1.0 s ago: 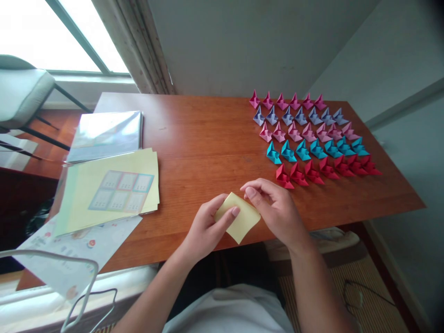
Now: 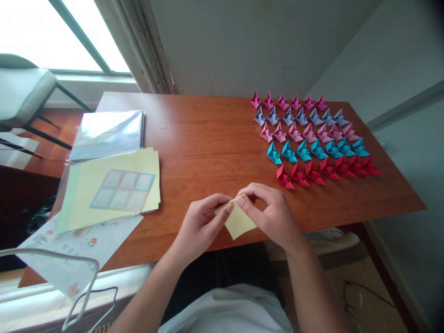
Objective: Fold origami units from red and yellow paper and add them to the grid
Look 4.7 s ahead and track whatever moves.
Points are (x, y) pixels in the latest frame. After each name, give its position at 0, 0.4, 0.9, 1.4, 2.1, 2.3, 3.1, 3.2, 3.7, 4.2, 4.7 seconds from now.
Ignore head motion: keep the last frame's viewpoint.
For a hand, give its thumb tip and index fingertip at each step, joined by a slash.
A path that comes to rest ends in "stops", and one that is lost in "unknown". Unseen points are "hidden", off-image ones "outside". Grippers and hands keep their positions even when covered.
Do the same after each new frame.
folded yellow origami paper: (237, 217) (237, 214) (235, 213) (238, 214) (231, 205) (232, 206) (224, 201) stops
left hand: (236, 208)/(238, 213) (234, 204)/(232, 216) (243, 216)/(235, 218) (244, 211)/(232, 220) (233, 198)/(227, 210) (226, 194)/(223, 211) (215, 203)/(228, 191) (217, 207)/(230, 196) (221, 212)/(229, 196) stops
right hand: (238, 198)/(238, 206) (240, 195)/(237, 202) (238, 193)/(236, 202) (242, 193)/(240, 201) (242, 195)/(243, 206) (243, 196)/(243, 206) (233, 193)/(233, 199) (233, 193)/(234, 198) (248, 188)/(244, 180) (250, 187)/(246, 179) (246, 194)/(241, 183)

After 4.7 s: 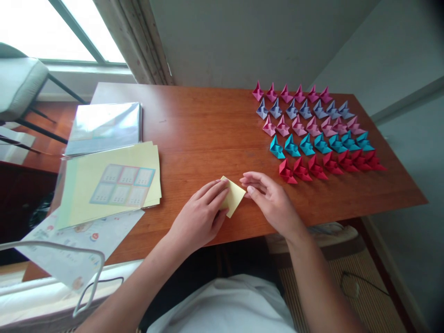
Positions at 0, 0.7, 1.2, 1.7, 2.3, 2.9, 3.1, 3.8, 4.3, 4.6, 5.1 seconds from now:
left hand: (225, 208)/(234, 190) (219, 205)/(235, 190) (231, 200)/(231, 197) (225, 198)/(230, 197) (227, 197)/(230, 197) (227, 203)/(231, 206) (232, 207)/(231, 211) (208, 201)/(209, 203) (228, 207)/(231, 202) (228, 197)/(227, 201) (225, 191)/(223, 175)
right hand: (248, 189)/(243, 177) (238, 204)/(227, 203) (238, 197)/(230, 200) (244, 195)/(239, 195) (242, 197)/(237, 197) (242, 196)/(238, 198) (243, 196)/(238, 199) (243, 196)/(237, 200) (242, 196)/(237, 198) (241, 194)/(237, 196) (233, 187)/(233, 189)

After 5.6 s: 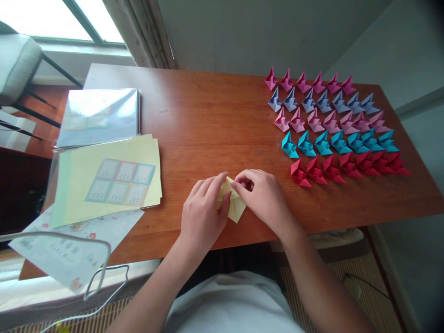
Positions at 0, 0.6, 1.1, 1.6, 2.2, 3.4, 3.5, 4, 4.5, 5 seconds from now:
left hand: (228, 191)/(229, 177) (227, 190)/(227, 177) (224, 190)/(225, 178) (224, 190)/(226, 178) (228, 195)/(232, 190) (239, 214)/(243, 193) (244, 217)/(243, 193) (254, 225)/(240, 193) (262, 236)/(246, 192) (266, 242)/(249, 191)
right hand: (234, 184)/(236, 188) (234, 182)/(237, 189) (233, 181)/(238, 188) (234, 181)/(235, 185) (232, 181)/(235, 185) (231, 178)/(241, 180) (230, 179)/(241, 180) (231, 178)/(241, 180) (232, 178)/(242, 180) (249, 178)/(248, 183)

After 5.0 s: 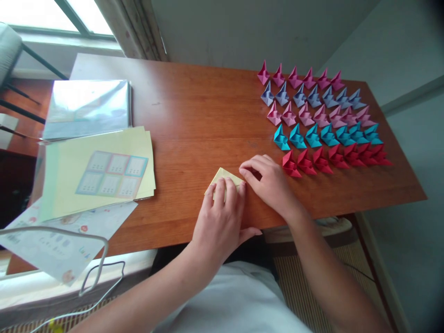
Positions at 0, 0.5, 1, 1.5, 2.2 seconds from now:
left hand: (258, 231)/(242, 182) (241, 227)/(225, 191) (216, 224)/(205, 197) (217, 212)/(218, 189) (227, 204)/(227, 185)
right hand: (241, 169)/(240, 174) (241, 177)/(239, 180) (241, 176)/(239, 180) (240, 176)/(238, 180) (238, 183)/(243, 184)

